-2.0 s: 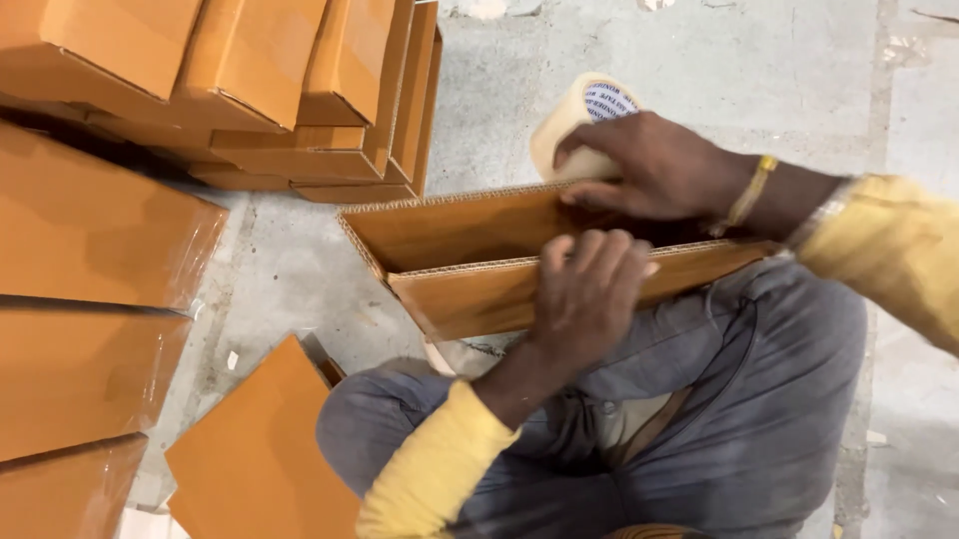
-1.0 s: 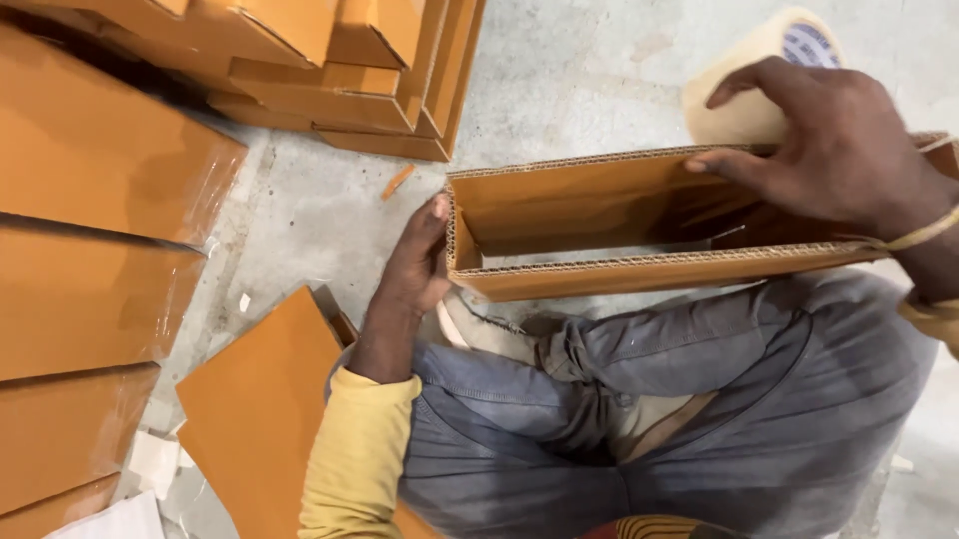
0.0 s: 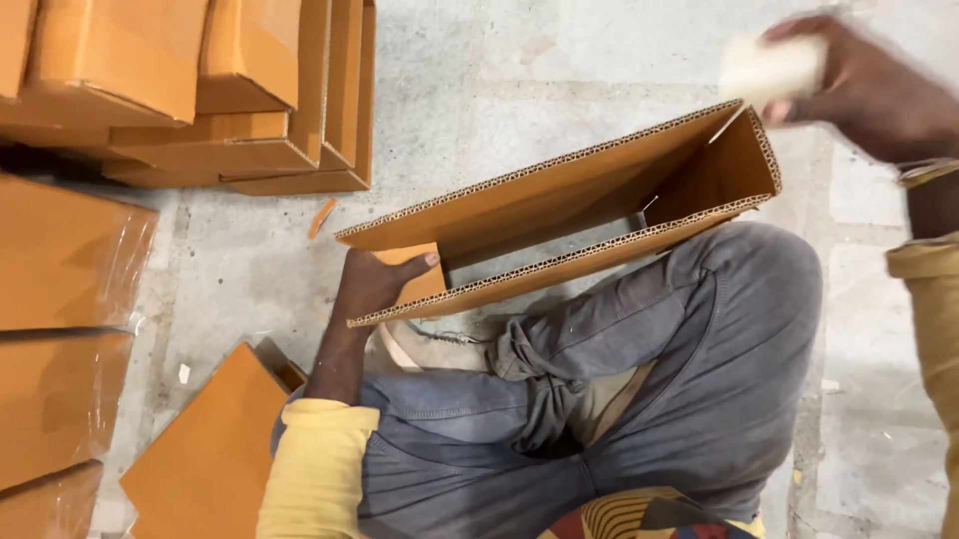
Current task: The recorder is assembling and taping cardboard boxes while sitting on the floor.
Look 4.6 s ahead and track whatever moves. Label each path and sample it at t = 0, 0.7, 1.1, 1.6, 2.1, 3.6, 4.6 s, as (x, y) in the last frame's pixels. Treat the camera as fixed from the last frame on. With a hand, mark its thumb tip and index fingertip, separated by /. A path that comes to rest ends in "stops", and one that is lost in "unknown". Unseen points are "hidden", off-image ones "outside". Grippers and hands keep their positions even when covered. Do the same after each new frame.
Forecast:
orange cardboard box: (569, 217) (559, 217) (562, 198) (565, 204) (561, 199) (557, 193) (569, 216)
roll of clear packing tape: (772, 72) (697, 95) (704, 83) (710, 95) (728, 77) hidden (593, 117)
left hand: (435, 261)/(423, 239) (413, 246)/(403, 232) (500, 288)/(459, 258) (519, 223)/(477, 218) (415, 207)/(380, 191) (743, 227)/(708, 217) (529, 253)/(519, 216)
right hand: (785, 99)/(784, 29) (647, 173)/(689, 92) (650, 166)/(692, 93) (722, 140)/(728, 81) (689, 146)/(732, 73) (595, 45)/(604, 31) (581, 173)/(554, 122)

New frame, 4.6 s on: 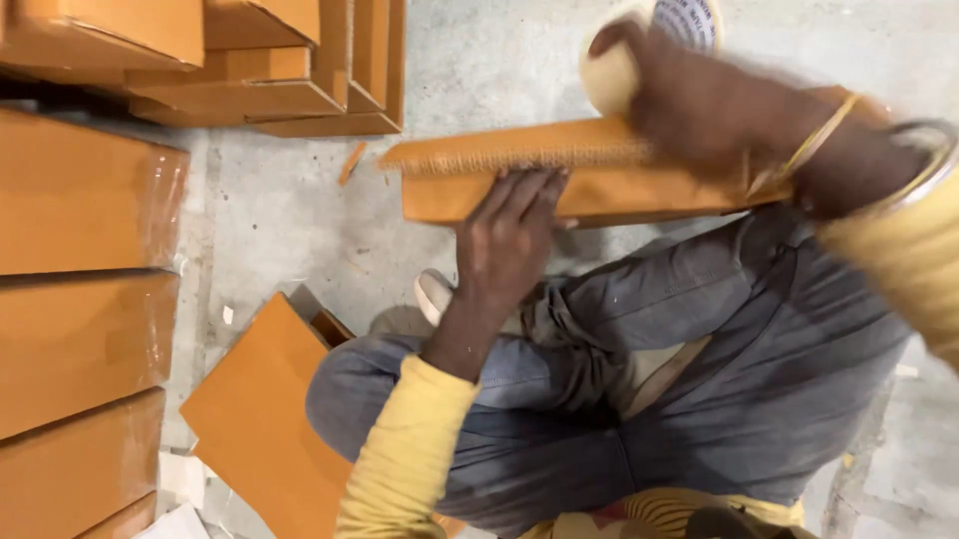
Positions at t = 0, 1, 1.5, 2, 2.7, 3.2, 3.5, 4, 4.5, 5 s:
orange cardboard box: (614, 172) (603, 166) (585, 147) (562, 162) (588, 142) (591, 135) (591, 135) (591, 135) (593, 117) (586, 109)
roll of clear packing tape: (652, 52) (723, 28) (865, 67) (686, 9) outside outside (653, 25) (724, 143) (707, 151) (662, 160)
left hand: (567, 213)/(557, 172) (554, 233)/(543, 111) (557, 224)/(529, 111) (558, 220)/(516, 111) (566, 142)/(530, 83) outside outside outside (643, 31)/(632, 10) (635, 3)/(619, 51)
right hand: (631, 121)/(604, 60) (693, 18)/outside (780, 64)/(818, 41) (617, 46)/(616, 48) (640, 9)/outside outside outside (747, 102)/(742, 62) (716, 98)/(739, 84) (685, 113)/(700, 118)

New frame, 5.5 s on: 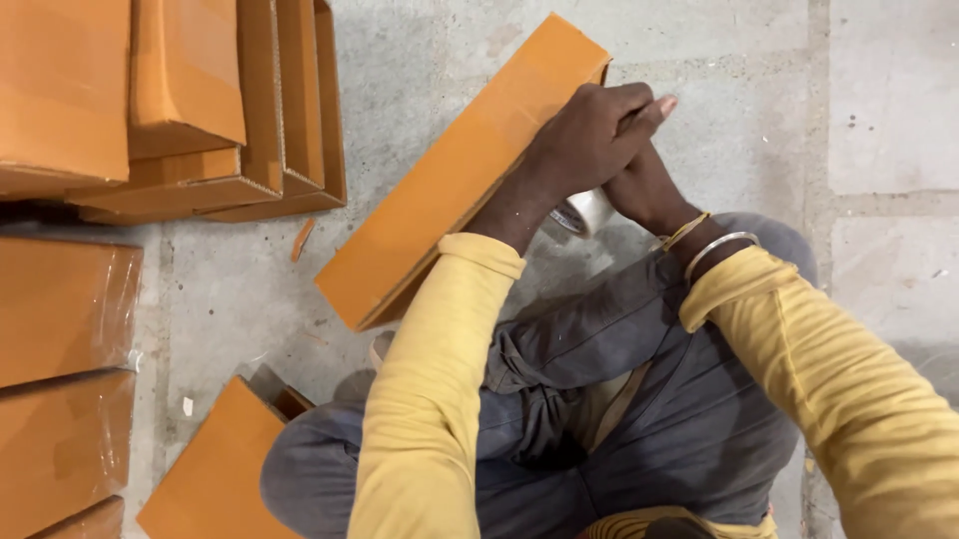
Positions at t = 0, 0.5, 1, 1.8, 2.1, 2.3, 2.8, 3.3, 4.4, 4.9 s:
orange cardboard box: (462, 172) (458, 163) (455, 150) (516, 149) (502, 156) (497, 157) (499, 157) (466, 160) (466, 160) (461, 174)
roll of clear packing tape: (584, 207) (586, 218) (633, 195) (599, 154) (559, 139) (560, 160) (555, 152) (559, 221) (482, 305) (491, 305)
left hand: (670, 108)/(634, 127) (598, 157)/(606, 151) (581, 139)/(582, 141) (526, 45)/(473, 43) (518, 52)/(473, 51) (501, 46)/(468, 36) (522, 170)/(444, 92) (577, 246)/(511, 153) (365, 234)/(360, 226) (358, 223)/(412, 229)
right hand: (591, 148)/(585, 132) (581, 171)/(588, 140) (581, 208)/(586, 206) (626, 131)/(612, 124) (579, 101)/(577, 100) (575, 122)/(580, 118) (567, 138)/(576, 123) (591, 185)/(567, 168) (467, 269)/(465, 243) (466, 261)/(471, 248)

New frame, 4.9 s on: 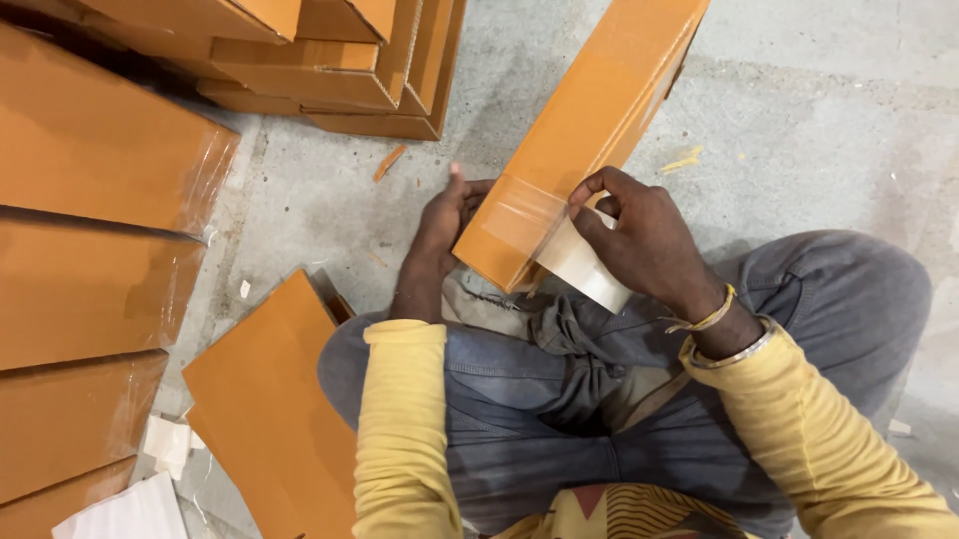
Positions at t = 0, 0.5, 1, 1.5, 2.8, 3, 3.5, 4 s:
orange cardboard box: (581, 135) (586, 135) (594, 135) (585, 134) (596, 125) (586, 129) (574, 129) (570, 118)
roll of clear packing tape: (587, 259) (590, 257) (590, 265) (586, 261) (598, 277) (602, 271) (614, 282) (627, 326)
left hand: (457, 168)/(502, 188) (489, 188)/(494, 192) (459, 134)/(459, 146) (498, 172)/(503, 176) (633, 217)/(625, 214) (612, 236)/(607, 221) (597, 226)/(593, 227) (595, 229)/(606, 218)
right hand: (576, 210)/(581, 201) (579, 210)/(583, 205) (582, 218)/(585, 209) (584, 219)/(590, 207) (601, 235)/(587, 224) (607, 250)/(583, 208) (604, 252)/(603, 253) (611, 330)/(602, 322)

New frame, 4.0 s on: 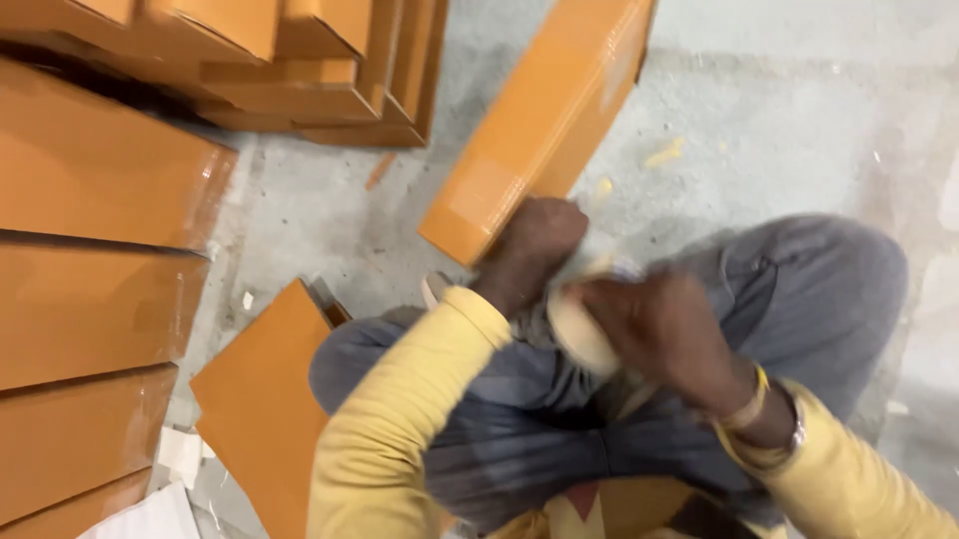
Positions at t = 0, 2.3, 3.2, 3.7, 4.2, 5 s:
orange cardboard box: (542, 120) outside hidden hidden hidden hidden
roll of clear packing tape: (592, 317) (576, 214) (575, 228) (557, 194) (745, 96) outside
orange cardboard box: (273, 412) (273, 412) (337, 449) hidden hidden (616, 139)
left hand: (573, 227)/(584, 216) outside (286, 493)/(280, 532) unknown
right hand: (576, 321)/(569, 314) (575, 200)/(589, 178) (573, 216)/(585, 189) (554, 196)/(570, 166) (757, 92)/(765, 65) (677, 24)/outside

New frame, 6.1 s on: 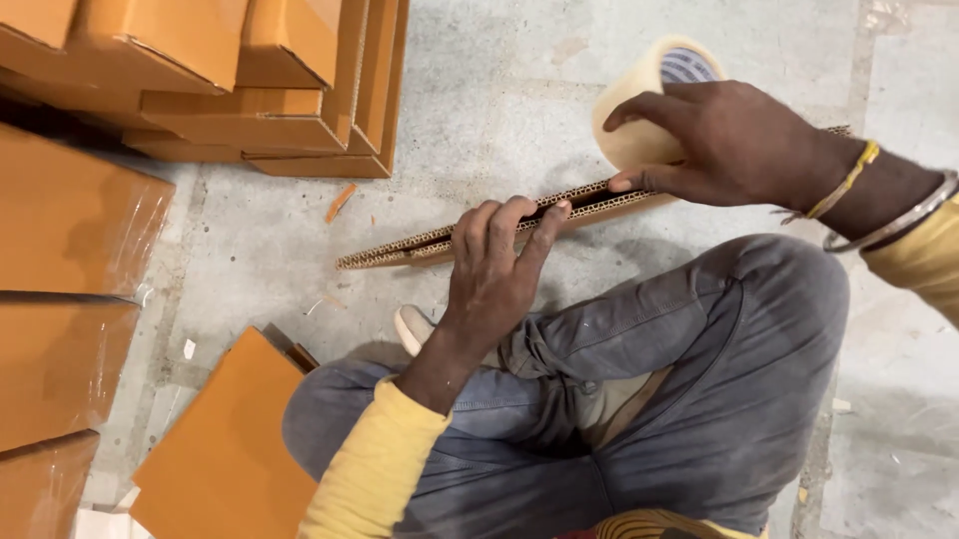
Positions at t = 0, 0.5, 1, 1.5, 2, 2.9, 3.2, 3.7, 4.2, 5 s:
roll of clear packing tape: (656, 108) (646, 116) (667, 72) (715, 97) (727, 96) (731, 145) (689, 137) (695, 128) (725, 124) (704, 138)
orange cardboard box: (577, 207) (560, 220) (553, 205) (584, 202) (598, 204) (568, 216) (567, 227) (582, 208) (586, 211) (564, 199)
left hand: (534, 238)/(560, 205) (551, 239)/(550, 214) (495, 265)/(472, 243) (421, 193)/(386, 178) (426, 208)/(406, 214) (427, 252)/(422, 233) (433, 258)/(422, 236) (456, 262)/(425, 236) (447, 259)/(410, 255) (406, 225)/(384, 203)
right hand: (623, 196)/(619, 122) (602, 203)/(604, 150) (616, 172)/(616, 124) (659, 176)/(664, 128) (661, 184)/(666, 126) (736, 175)/(742, 109) (662, 200)/(670, 128) (666, 201)/(677, 137) (750, 218)/(719, 122) (667, 226)/(681, 159)

